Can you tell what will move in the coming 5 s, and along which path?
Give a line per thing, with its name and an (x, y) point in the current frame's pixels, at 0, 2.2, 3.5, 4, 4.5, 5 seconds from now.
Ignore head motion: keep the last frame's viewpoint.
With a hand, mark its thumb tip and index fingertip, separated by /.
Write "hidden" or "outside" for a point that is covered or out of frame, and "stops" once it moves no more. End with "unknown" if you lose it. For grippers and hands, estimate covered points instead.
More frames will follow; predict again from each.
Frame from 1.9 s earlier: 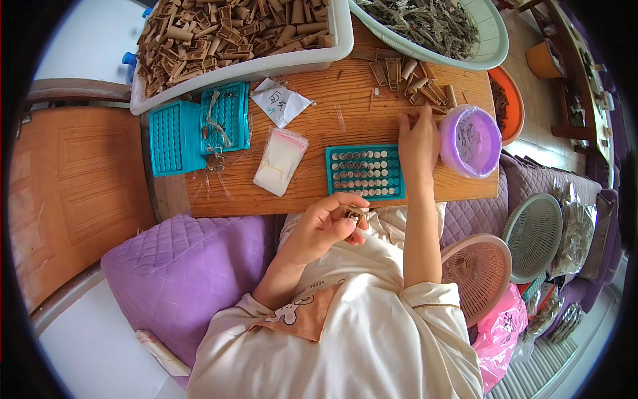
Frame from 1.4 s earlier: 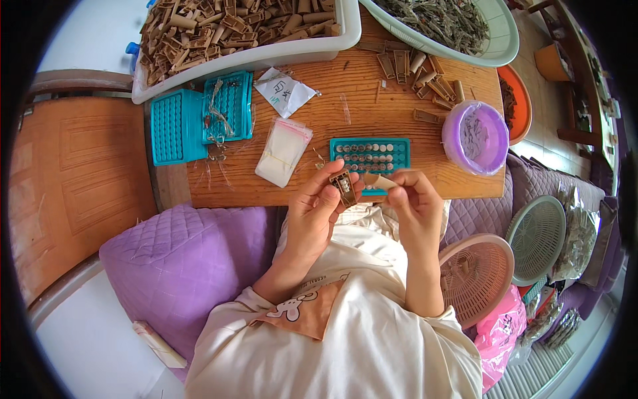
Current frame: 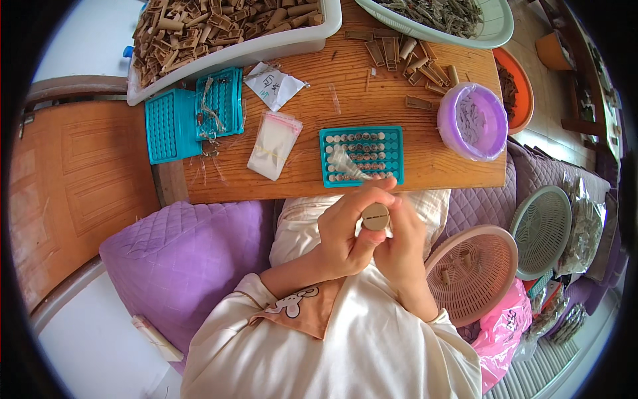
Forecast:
brown plastic casing half with electronics: (375, 212) (375, 193) hidden hidden hidden hidden
brown plastic casing cover: (376, 221) (380, 193) hidden hidden hidden hidden
left hand: (384, 240)/(383, 191) (357, 167)/(390, 166) (426, 227)/(442, 205) (215, 24)/(188, 32) (243, 22)/(225, 15) (233, 3)/(231, 0)
right hand: (366, 220)/(372, 199) (396, 164)/(399, 164) (485, 240)/(485, 245) (512, 90)/(506, 90) outside unknown

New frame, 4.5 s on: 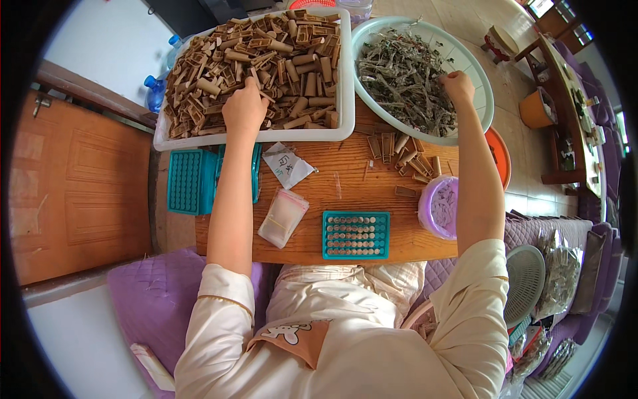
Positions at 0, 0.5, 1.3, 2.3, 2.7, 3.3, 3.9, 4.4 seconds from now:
brown plastic casing half: (256, 82) (258, 85) (344, 256) (329, 247) (349, 257) (362, 253) (370, 264) (365, 251)
small wired LED module: (443, 78) (488, 69) (370, 253) (391, 260) (375, 258) (379, 255) (380, 268) (364, 248)
left hand: (267, 100)/(252, 89) (266, 87)/(264, 81) (372, 265)/(368, 238) (326, 241)/(333, 234) (363, 263)/(355, 250) (360, 259)/(369, 232) (374, 278)/(378, 249) (366, 259)/(373, 234)
right hand: (440, 76)/(448, 77) (485, 68)/(483, 56) (380, 255)/(382, 245) (386, 262)/(399, 252) (365, 268)/(382, 258) (378, 259)/(389, 253) (377, 273)/(387, 273) (374, 268)/(371, 258)

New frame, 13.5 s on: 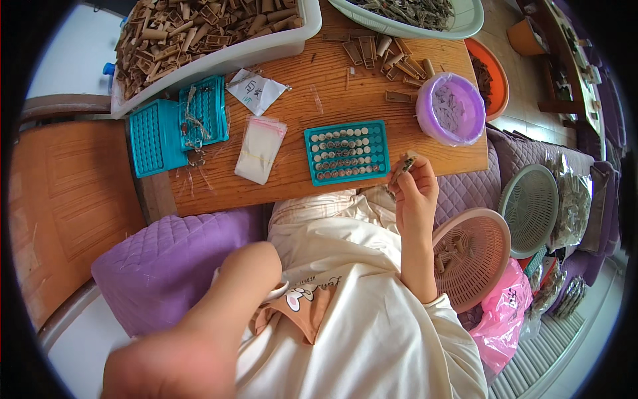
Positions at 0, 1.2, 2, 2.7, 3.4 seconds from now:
brown plastic casing half: (402, 171) (348, 169) (341, 166) (347, 182) (349, 189)
small wired LED module: (407, 165) (346, 167) (338, 161) (347, 175) (348, 182)
right hand: (404, 170)/(407, 161) (372, 187)/(383, 165) (360, 184)/(365, 159) (386, 173)/(393, 154) (377, 129)/(374, 118)

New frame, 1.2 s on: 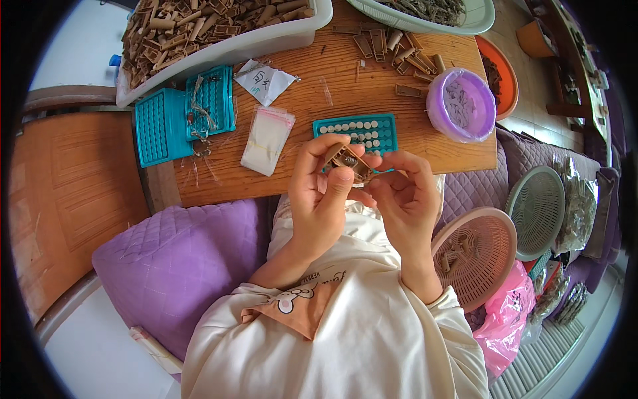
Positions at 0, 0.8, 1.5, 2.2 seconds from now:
brown plastic casing half: (349, 163) (341, 160) (349, 176) (351, 184)
small wired LED module: (347, 161) (338, 155) (349, 169) (350, 176)
left hand: (347, 167)/(342, 135) (326, 156)/(336, 133) (348, 172)/(352, 151) (351, 176)/(360, 167)
right hand: (374, 182)/(386, 158) (362, 178)/(367, 153) (390, 167)/(397, 147) (379, 122)/(376, 111)

